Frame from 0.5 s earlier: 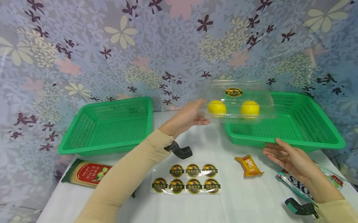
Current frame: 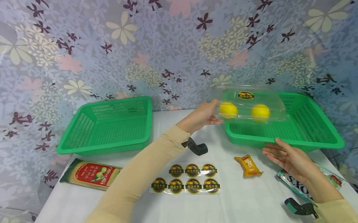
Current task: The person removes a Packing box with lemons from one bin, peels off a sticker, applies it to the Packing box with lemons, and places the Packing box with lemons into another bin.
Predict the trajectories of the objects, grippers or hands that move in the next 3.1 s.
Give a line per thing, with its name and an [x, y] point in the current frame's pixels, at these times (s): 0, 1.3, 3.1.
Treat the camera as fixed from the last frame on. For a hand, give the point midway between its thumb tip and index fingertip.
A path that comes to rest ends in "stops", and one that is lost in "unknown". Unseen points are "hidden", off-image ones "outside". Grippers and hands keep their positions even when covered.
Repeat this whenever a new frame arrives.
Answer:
clear plastic box with two lemons: [247, 104] [273, 113] hidden
left hand: [223, 103] [251, 110] unknown

